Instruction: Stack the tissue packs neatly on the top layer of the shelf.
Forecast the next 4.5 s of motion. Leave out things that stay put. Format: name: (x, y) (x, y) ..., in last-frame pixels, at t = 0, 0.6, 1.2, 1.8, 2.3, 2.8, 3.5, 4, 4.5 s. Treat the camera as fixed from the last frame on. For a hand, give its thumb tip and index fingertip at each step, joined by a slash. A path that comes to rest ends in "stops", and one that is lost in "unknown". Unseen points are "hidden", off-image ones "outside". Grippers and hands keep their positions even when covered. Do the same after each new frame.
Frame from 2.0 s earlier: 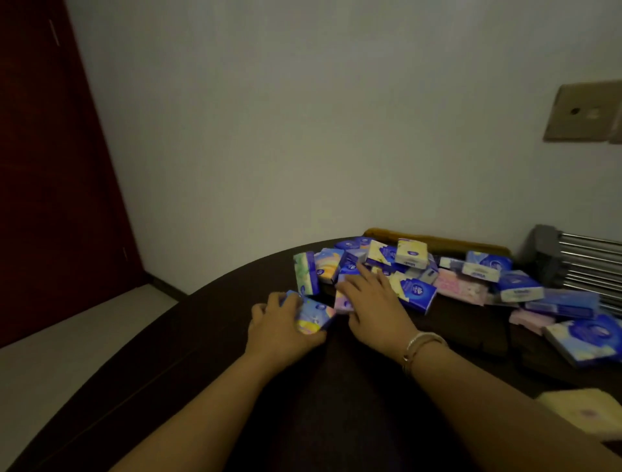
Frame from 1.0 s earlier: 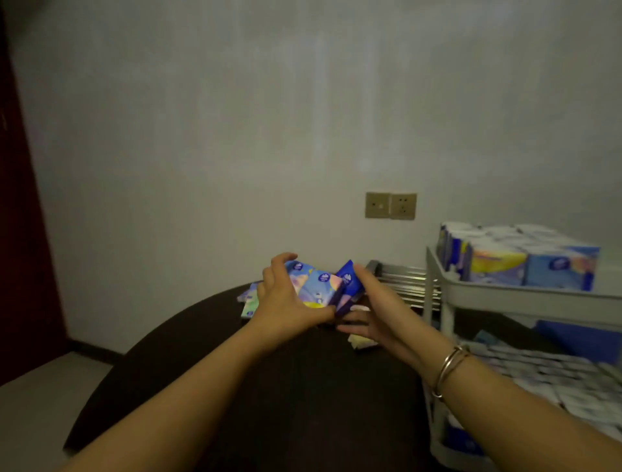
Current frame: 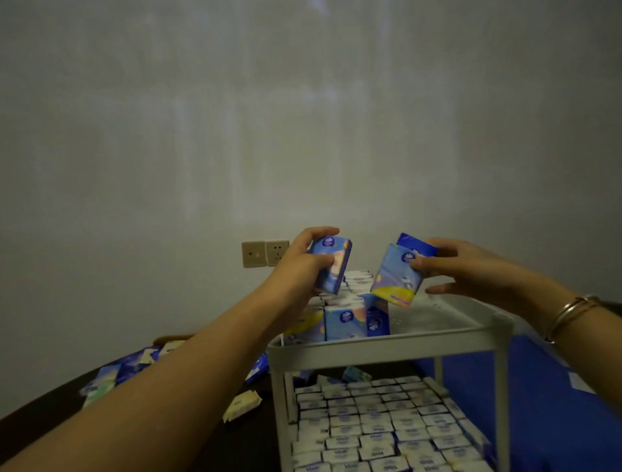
light blue tissue pack with yellow patch: (398, 275) (395, 308) (382, 318) hidden hidden hidden hidden hidden hidden
light blue tissue pack with pink swirl: (331, 263) (349, 276) (380, 271) (384, 320) stops
dark blue tissue pack: (416, 249) (396, 272) hidden hidden hidden hidden hidden hidden hidden
green tissue pack: (98, 393) (98, 393) (98, 393) (98, 393) (98, 393) (98, 393) (98, 393) (105, 398) (111, 396)
blue and cream tissue pack: (164, 377) (164, 377) (164, 377) (164, 377) (164, 377) (164, 377) (164, 377) (159, 385) (132, 394)
left hand: (330, 260)/(342, 232) (355, 262)/(345, 248) (389, 260)/(372, 243) (312, 239)/(308, 258) (302, 270)/(301, 295) (208, 263)/(212, 267) (70, 421)/(68, 405) (117, 402)/(91, 387) (127, 380)/(113, 373)
right hand: (413, 265)/(403, 261) (398, 296)/(390, 263) (400, 301)/(379, 277) (381, 271)/(376, 291) (378, 277)/(371, 299) (278, 232)/(288, 221) (140, 396)/(144, 377) (152, 390)/(157, 367) (131, 371)/(118, 385)

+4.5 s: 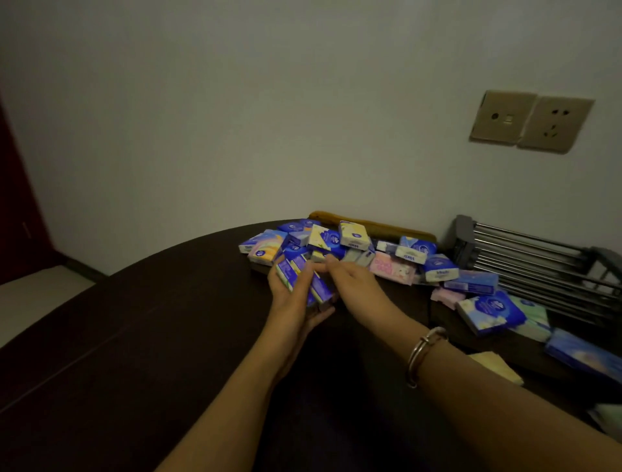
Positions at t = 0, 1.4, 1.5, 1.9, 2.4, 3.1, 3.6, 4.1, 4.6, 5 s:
blue and orange tissue pack: (266, 247) (266, 247) (266, 247) (266, 247) (266, 247) (266, 247) (266, 247) (266, 247) (275, 244) (278, 237)

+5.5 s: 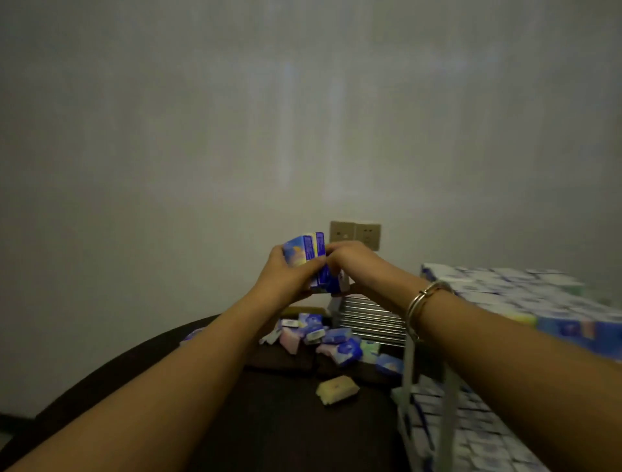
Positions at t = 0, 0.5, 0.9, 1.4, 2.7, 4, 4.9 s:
blue and orange tissue pack: (298, 252) (580, 221) outside (603, 298) hidden hidden hidden
blue and yellow tissue pack: (328, 268) (594, 221) outside (581, 280) hidden hidden hidden
pale blue tissue pack: (191, 335) (191, 335) (191, 335) (191, 335) (191, 335) hidden (209, 405)
green tissue pack: (271, 335) (271, 335) (271, 335) (271, 335) (271, 335) (248, 349) (254, 418)
left hand: (324, 259)/(301, 247) (595, 252)/(563, 216) outside (549, 284)/(525, 273) (188, 347)/(194, 336) (192, 338)/(180, 317) (229, 387)/(209, 403)
right hand: (325, 264)/(316, 253) (591, 180)/(552, 218) outside (586, 315)/(575, 266) (265, 345)/(269, 333) (235, 356)/(247, 337) (238, 445)/(256, 382)

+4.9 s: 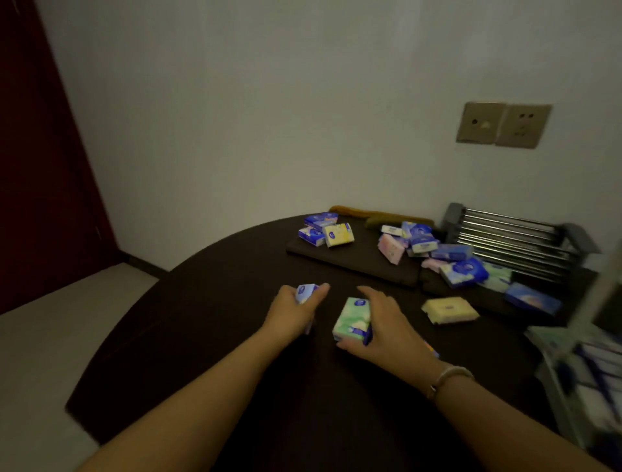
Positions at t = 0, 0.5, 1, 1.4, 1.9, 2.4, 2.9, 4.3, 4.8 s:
pale blue tissue pack: (306, 297) (342, 333) (562, 150) hidden hidden outside hidden hidden hidden
green tissue pack: (353, 320) (360, 340) outside hidden hidden hidden hidden hidden hidden
blue and peach tissue pack: hidden (405, 371) outside hidden hidden hidden hidden hidden hidden
yellow tissue pack: (338, 235) (338, 235) (338, 235) (338, 235) (338, 235) (338, 235) hidden (300, 248) (285, 258)
left hand: (327, 284)/(305, 295) (371, 335)/(350, 295) outside/(618, 67) unknown
right hand: (335, 341)/(355, 285) (399, 395)/(404, 337) outside unknown

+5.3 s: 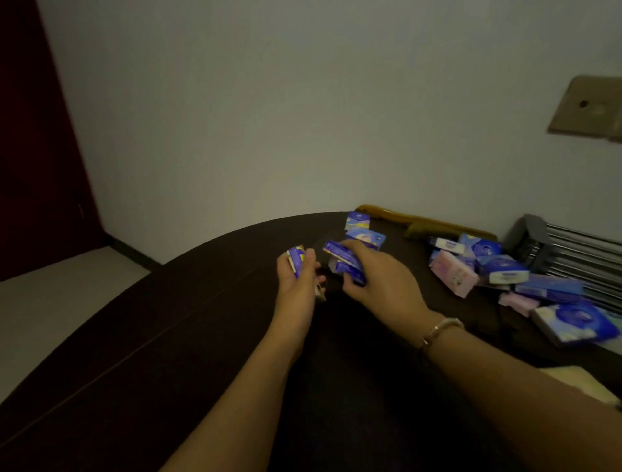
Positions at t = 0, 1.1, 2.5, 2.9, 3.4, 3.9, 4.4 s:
blue and pink tissue pack: (550, 288) hidden hidden hidden hidden (530, 283) (533, 298)

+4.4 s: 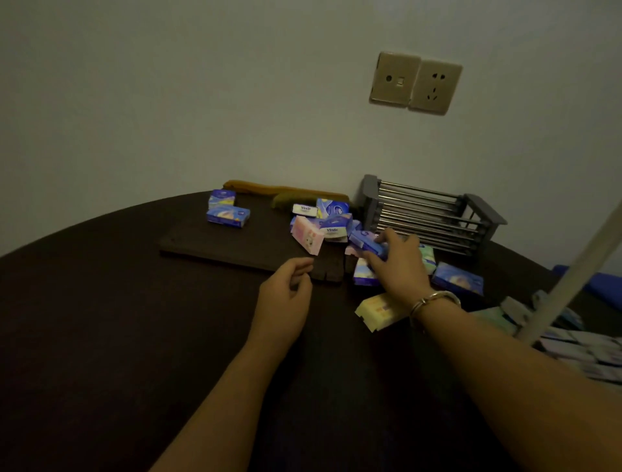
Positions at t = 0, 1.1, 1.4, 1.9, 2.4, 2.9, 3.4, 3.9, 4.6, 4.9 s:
blue and pink tissue pack: (368, 243) (310, 279) (312, 269) (277, 255) outside hidden hidden outside hidden hidden
dark blue and white tissue pack: (366, 272) (313, 311) (320, 295) (288, 283) (359, 158) outside hidden hidden hidden hidden
blue tissue pack with white end: (334, 227) (334, 227) (334, 227) (337, 222) (484, 208) outside hidden hidden hidden hidden
pink tissue pack: (307, 235) (307, 235) (307, 235) (302, 234) (291, 242) stops
left hand: (305, 273)/(311, 253) (302, 274)/(303, 269) (302, 269)/(307, 266) (280, 263)/(264, 238) unknown
right hand: (365, 250)/(376, 237) (322, 301)/(325, 269) (334, 255)/(333, 237) (342, 220)/(344, 209) outside unknown

